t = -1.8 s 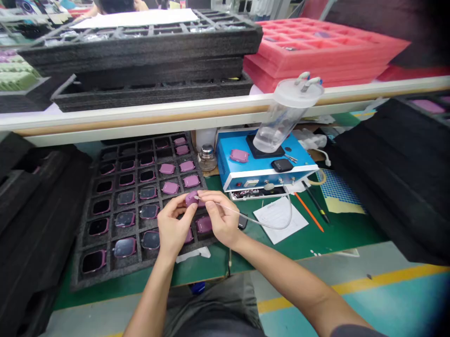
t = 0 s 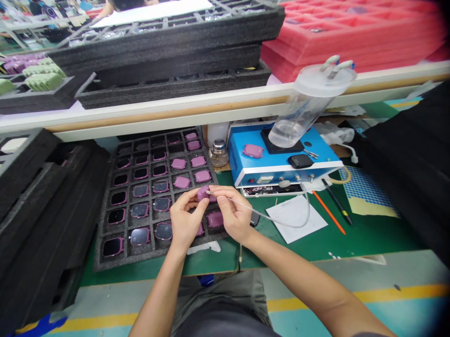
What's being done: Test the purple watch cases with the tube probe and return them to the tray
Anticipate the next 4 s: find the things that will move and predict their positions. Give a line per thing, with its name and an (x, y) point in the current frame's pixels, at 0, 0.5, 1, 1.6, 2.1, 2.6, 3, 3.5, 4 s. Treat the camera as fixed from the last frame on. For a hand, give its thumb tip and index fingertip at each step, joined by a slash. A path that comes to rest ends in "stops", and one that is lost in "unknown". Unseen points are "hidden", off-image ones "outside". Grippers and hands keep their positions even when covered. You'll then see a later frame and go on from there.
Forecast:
purple watch case: (204, 194) (204, 193) (177, 153) stops
purple watch case: (174, 139) (174, 139) (177, 144) (181, 149) (203, 197) (202, 196) (202, 197) (204, 193) (205, 193)
left hand: (209, 198)/(204, 189) (210, 199)/(206, 189) (174, 151)/(180, 149) (184, 155)/(185, 152) (208, 202)/(206, 195) (208, 203)/(206, 195) (207, 202)/(206, 194) stops

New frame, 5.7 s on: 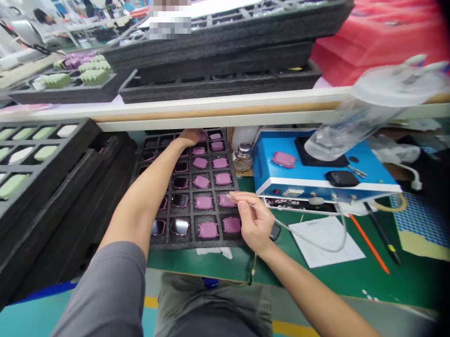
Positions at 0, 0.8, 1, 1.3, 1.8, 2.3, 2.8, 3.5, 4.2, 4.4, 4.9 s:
purple watch case: (180, 227) (186, 216) (216, 199) (224, 200) (223, 197) stops
clear tube probe: (302, 238) (303, 237) (307, 240) (301, 238) (292, 231) (291, 231) (296, 233) (301, 233) (303, 233) (302, 233) (299, 234)
left hand: (200, 134)/(206, 129) (187, 219)/(191, 213) (212, 202)/(212, 193) (223, 202)/(220, 194) stops

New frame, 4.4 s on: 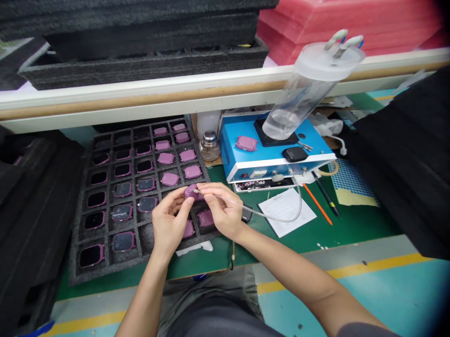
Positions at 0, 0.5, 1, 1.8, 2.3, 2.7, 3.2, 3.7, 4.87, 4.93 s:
purple watch case: (192, 192) (192, 195) (192, 193) (192, 200) (172, 207) (118, 221) (134, 216) (151, 211) (144, 214) (149, 214)
purple watch case: (147, 204) (147, 204) (147, 204) (147, 204) (147, 204) (147, 204) (145, 214) (175, 203) hidden hidden
clear tube probe: (267, 217) (265, 219) (267, 217) (267, 224) (259, 215) (252, 197) (252, 201) (253, 217) (253, 223) (253, 224)
left hand: (194, 198)/(189, 189) (195, 200)/(191, 190) (195, 198)/(189, 190) (188, 202)/(190, 192) (170, 213)/(169, 202) (138, 215)/(133, 208) (148, 214)/(154, 205) (173, 202)/(175, 199) (145, 210)/(151, 201) (145, 208)/(157, 200)
right hand: (206, 194)/(199, 195) (206, 196)/(199, 197) (207, 196)/(199, 196) (199, 203)/(196, 204) (196, 200)/(196, 201) (191, 193)/(190, 195) (187, 189)/(193, 191) (184, 203)/(183, 206) (189, 205)/(190, 209) (187, 209)/(188, 213)

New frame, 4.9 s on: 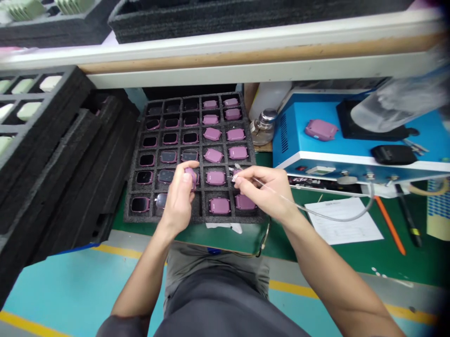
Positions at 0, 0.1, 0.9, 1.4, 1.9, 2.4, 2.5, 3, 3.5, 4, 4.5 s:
purple watch case: (191, 177) (195, 177) (217, 179) (220, 180) (226, 180) (220, 171) (222, 171) (222, 169) (223, 169) (222, 166) (224, 164)
clear tube probe: (313, 213) (313, 213) (313, 214) (313, 211) (312, 204) (308, 212) (311, 201) (307, 198) (308, 197) (312, 193) (318, 192)
left hand: (194, 173)/(196, 166) (194, 170)/(203, 167) (219, 180)/(218, 173) (223, 177)/(222, 174) (231, 171)/(231, 176) (223, 173)/(219, 165) (224, 174)/(220, 164) (227, 175)/(222, 163) (228, 176)/(222, 163) (225, 173)/(217, 161) (225, 172)/(217, 160)
right hand: (235, 179)/(234, 183) (233, 182)/(231, 186) (232, 185)/(231, 189) (229, 183)/(231, 189) (226, 183)/(231, 175) (246, 170)/(239, 156) (243, 172)/(237, 165) (239, 173)/(238, 174) (239, 174)/(237, 173) (238, 169)/(235, 169) (240, 167)/(234, 169)

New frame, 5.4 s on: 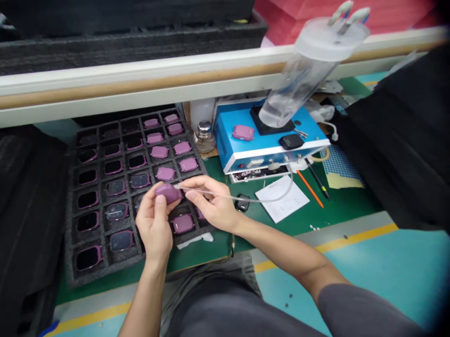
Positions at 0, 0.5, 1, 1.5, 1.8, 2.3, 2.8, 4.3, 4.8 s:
purple watch case: (168, 193) (156, 208) (175, 244) (201, 254) (199, 255) (200, 266) (359, 230) hidden hidden
clear tube probe: (253, 200) (259, 219) stops
orange stick tool: (310, 189) (322, 192) (336, 195) (291, 252) (284, 253) (292, 267) (325, 179) (319, 158) (304, 195)
left hand: (163, 193)/(161, 186) (162, 210)/(157, 192) (164, 233)/(184, 221) (185, 235)/(212, 243) (182, 236)/(212, 246) (181, 249)/(211, 259) unknown

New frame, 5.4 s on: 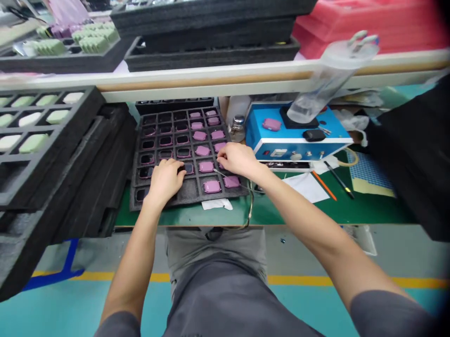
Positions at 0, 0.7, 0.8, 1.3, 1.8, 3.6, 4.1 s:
purple watch case: (186, 168) (185, 162) (187, 159) (199, 160) (207, 159) (206, 168) (209, 162)
left hand: (185, 168)/(187, 165) (187, 166)/(190, 162) (192, 163)/(192, 158) (202, 157)/(202, 152) (204, 157)/(208, 155) (209, 165)/(208, 161) (219, 161)/(212, 157)
right hand: (222, 157)/(220, 159) (220, 146)/(219, 145) (220, 147)/(218, 147) (219, 153)/(216, 149) (218, 162)/(210, 164) (208, 173)/(207, 156) (306, 155)/(318, 148)

